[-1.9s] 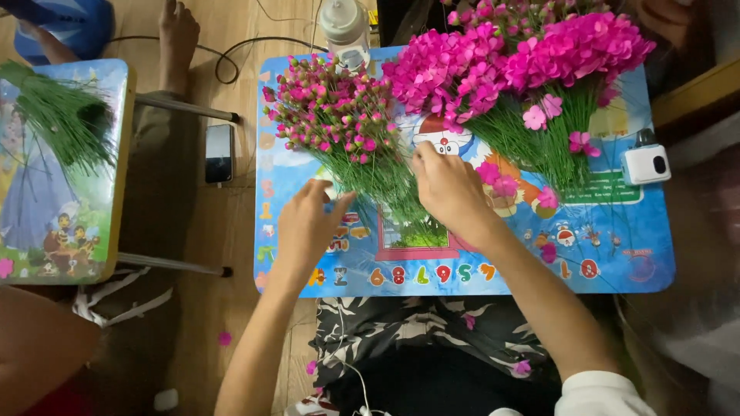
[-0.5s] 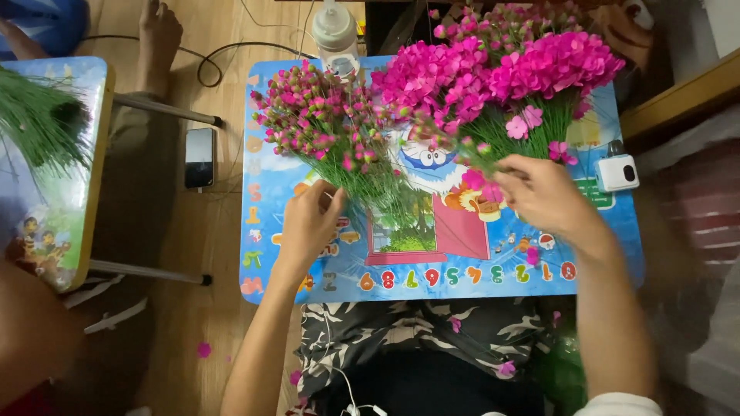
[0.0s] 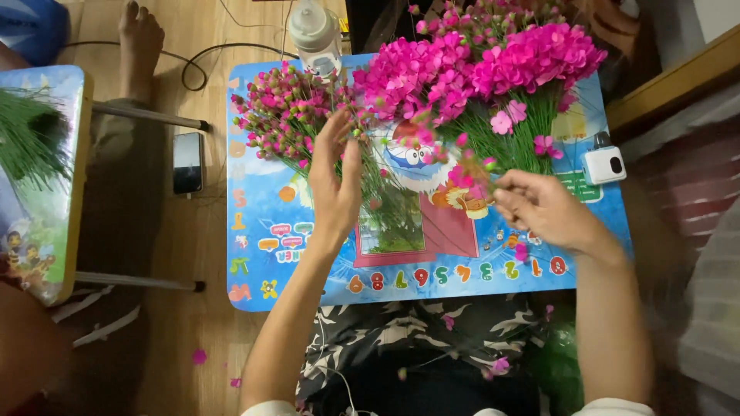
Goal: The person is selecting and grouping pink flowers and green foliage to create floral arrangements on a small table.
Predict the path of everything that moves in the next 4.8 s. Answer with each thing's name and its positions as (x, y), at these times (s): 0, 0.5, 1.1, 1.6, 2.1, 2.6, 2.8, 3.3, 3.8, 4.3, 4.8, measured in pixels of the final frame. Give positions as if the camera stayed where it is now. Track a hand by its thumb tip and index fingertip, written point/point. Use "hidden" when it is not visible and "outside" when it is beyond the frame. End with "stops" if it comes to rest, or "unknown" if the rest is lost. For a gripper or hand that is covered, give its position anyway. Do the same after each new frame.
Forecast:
bunch of pink flower buds with green stems: (453, 162) (421, 211) (414, 215) (423, 226) (415, 223) (430, 255) (435, 266) (514, 314) (534, 336) (550, 334) (550, 333)
left hand: (357, 145)/(343, 111) (382, 144)/(407, 139) (342, 169)/(361, 157) (409, 188)/(422, 187) (385, 175)/(434, 175) (440, 239)/(460, 222) (425, 245)/(442, 222) (448, 314)/(466, 298) (449, 326)/(461, 311) (502, 369)/(511, 339) (454, 353)/(457, 343)
right hand: (498, 199)/(495, 205) (457, 229)/(443, 234) (459, 241)/(450, 226) (438, 241)/(430, 245) (428, 242)/(431, 245) (427, 279)/(419, 269) (442, 282)/(435, 259) (517, 337)/(499, 296) (545, 349)/(537, 321) (553, 345)/(557, 332) (552, 346)/(543, 327)

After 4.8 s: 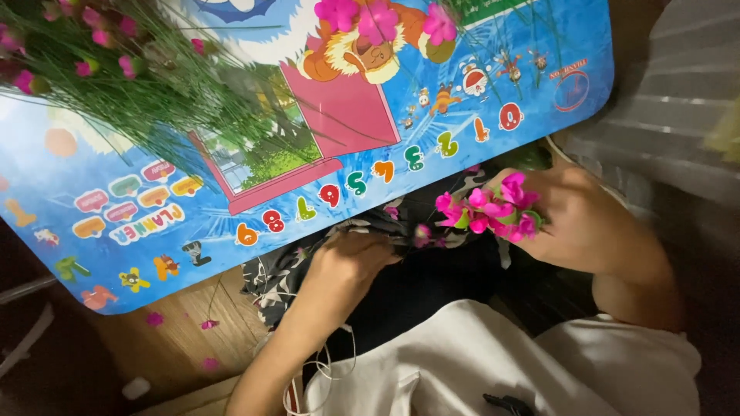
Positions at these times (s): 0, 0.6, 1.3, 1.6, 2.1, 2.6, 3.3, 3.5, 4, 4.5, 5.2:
bunch of pink flower buds with green stems: (495, 210) (425, 290) (520, 167) (530, 167) (546, 214) (405, 262) (423, 214) (515, 152) (566, 123) (451, 181) (452, 133)
left hand: (388, 262)/(389, 251) (362, 289)/(379, 252) (375, 255)/(382, 256) (388, 271)/(388, 264) (263, 282)/(257, 294) (271, 235)/(332, 240) (390, 294)/(368, 203) (384, 287)/(375, 288) (368, 296)/(366, 293) (372, 239)/(377, 227) (339, 253)/(335, 255)
right hand: (499, 224)/(485, 208) (410, 296)/(405, 280) (469, 172)/(446, 205) (457, 175)/(433, 194) (453, 220)/(446, 210) (348, 254)/(384, 249) (407, 256)/(404, 262) (500, 188)/(478, 202) (544, 149)/(531, 171) (377, 237)/(369, 203) (423, 153)/(413, 185)

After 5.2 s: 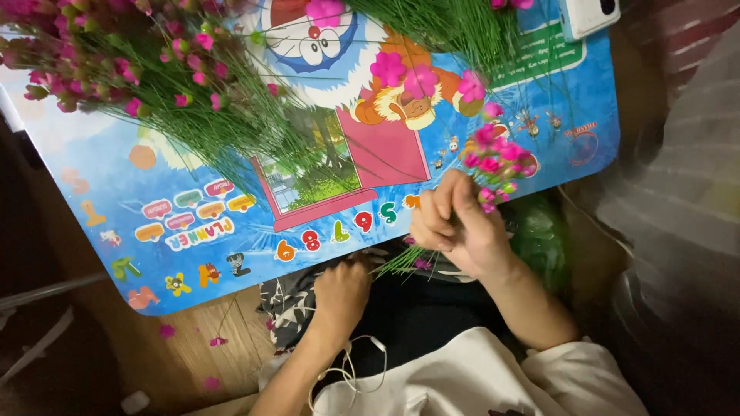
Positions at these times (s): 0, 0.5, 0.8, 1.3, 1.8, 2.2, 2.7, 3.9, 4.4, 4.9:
bunch of pink flower buds with green stems: (488, 173) (461, 175) (470, 177) (279, 39) (232, 11) (246, 9) (262, 40) outside outside outside
left hand: (358, 273)/(354, 274) (278, 352)/(278, 358) (374, 281)/(357, 290) (118, 199)/(153, 210) (140, 187)/(171, 201) (135, 190)/(159, 190) (230, 133)/(230, 115) (224, 88)/(205, 75) (262, 65)/(283, 48) (288, 119)/(292, 98)
right hand: (462, 187)/(450, 214) (441, 214)/(417, 221) (409, 219)/(416, 244) (275, 87)/(311, 84) (283, 73)/(289, 79) (262, 74)/(251, 73) (269, 116)/(300, 131) (286, 103)/(331, 121) (249, 68)/(274, 118) (287, 51)/(318, 150)

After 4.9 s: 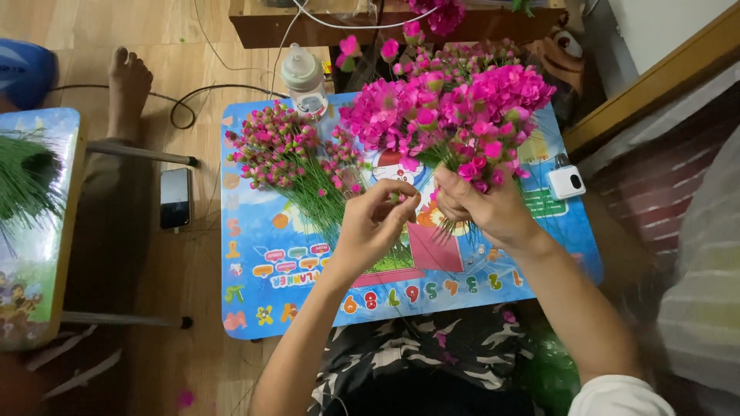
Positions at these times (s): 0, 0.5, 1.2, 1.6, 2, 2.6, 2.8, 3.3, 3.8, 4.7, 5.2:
bunch of pink flower buds with green stems: (462, 139) (490, 128) (512, 116) (516, 117) (538, 112) (501, 145) (512, 140) (632, 97) (423, 178) (564, 122) (527, 130)
left hand: (417, 200)/(419, 193) (417, 205)/(422, 196) (426, 202)/(433, 189) (430, 206)/(431, 213) (416, 223)/(417, 235) (448, 216)/(447, 221) (449, 210)/(451, 219) (367, 191)/(372, 195) (390, 177)/(392, 185) (363, 211)/(370, 213) (419, 204)/(424, 203)
right hand: (442, 168)/(440, 207) (460, 152)/(439, 166) (477, 147)/(456, 159) (476, 145)/(455, 159) (501, 141)/(475, 160) (454, 178)/(471, 213) (468, 165)/(481, 200) (597, 122)/(565, 151) (391, 206)/(398, 212) (512, 148)/(494, 137) (476, 150)/(468, 147)

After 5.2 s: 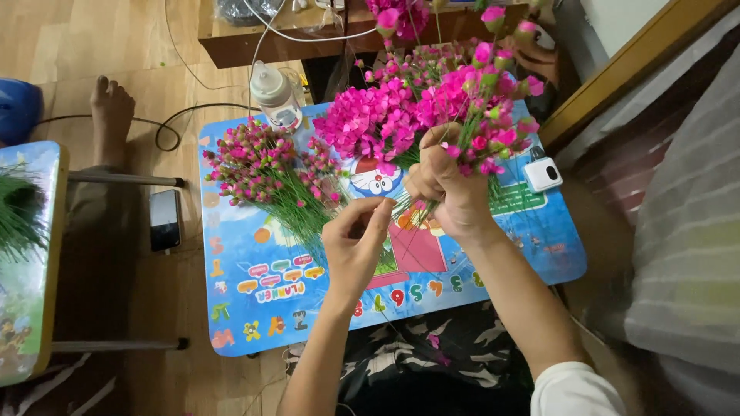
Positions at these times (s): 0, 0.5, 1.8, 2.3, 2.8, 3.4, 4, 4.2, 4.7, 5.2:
bunch of pink flower buds with green stems: (480, 125) (502, 107) (466, 141) (441, 163) (425, 162) (404, 181) (394, 186) (396, 196) (388, 196) (410, 215)
left hand: (389, 205)/(393, 203) (388, 225)/(392, 223) (344, 179)/(356, 183) (332, 132)/(375, 145) (281, 120)/(306, 93) (362, 139)/(392, 137) (366, 213)/(404, 146) (389, 172)/(401, 134) (328, 169)/(382, 130) (385, 183)/(422, 153)
right hand: (432, 148)/(427, 146) (452, 134)/(455, 156) (415, 162)/(432, 180) (366, 179)/(382, 184) (373, 187)/(377, 186) (375, 204)/(377, 195) (386, 197)/(384, 189) (392, 212)/(382, 194) (393, 210)/(384, 209) (382, 219)/(391, 216)

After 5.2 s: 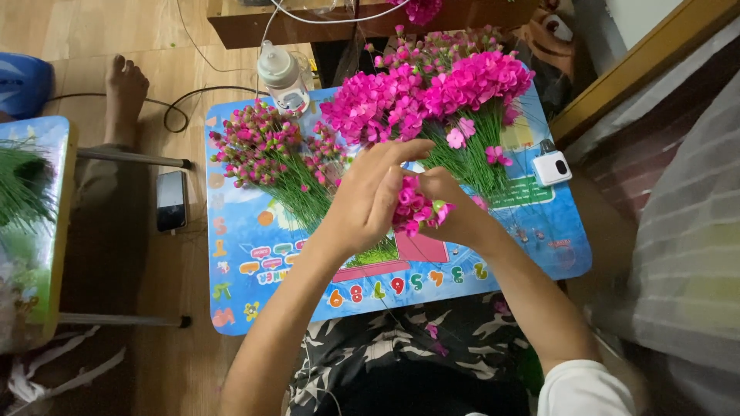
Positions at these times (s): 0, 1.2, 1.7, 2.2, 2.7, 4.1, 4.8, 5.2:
bunch of pink flower buds with green stems: (416, 206) (460, 142) (462, 158) (468, 164) (522, 144) (525, 223) (503, 201) (390, 162)
left hand: (393, 170)/(432, 142) (447, 230)/(442, 181) (415, 212)/(409, 215) (418, 218)/(417, 225) (345, 192)/(400, 183) (381, 175)/(433, 177) (376, 190)/(420, 184) (370, 265)/(380, 238)
right hand: (388, 208)/(397, 205) (413, 151)/(426, 177) (409, 192)/(410, 159) (389, 183)/(419, 220) (481, 148)/(454, 197) (441, 213)/(429, 244) (422, 199)/(424, 243) (392, 203)/(402, 205)

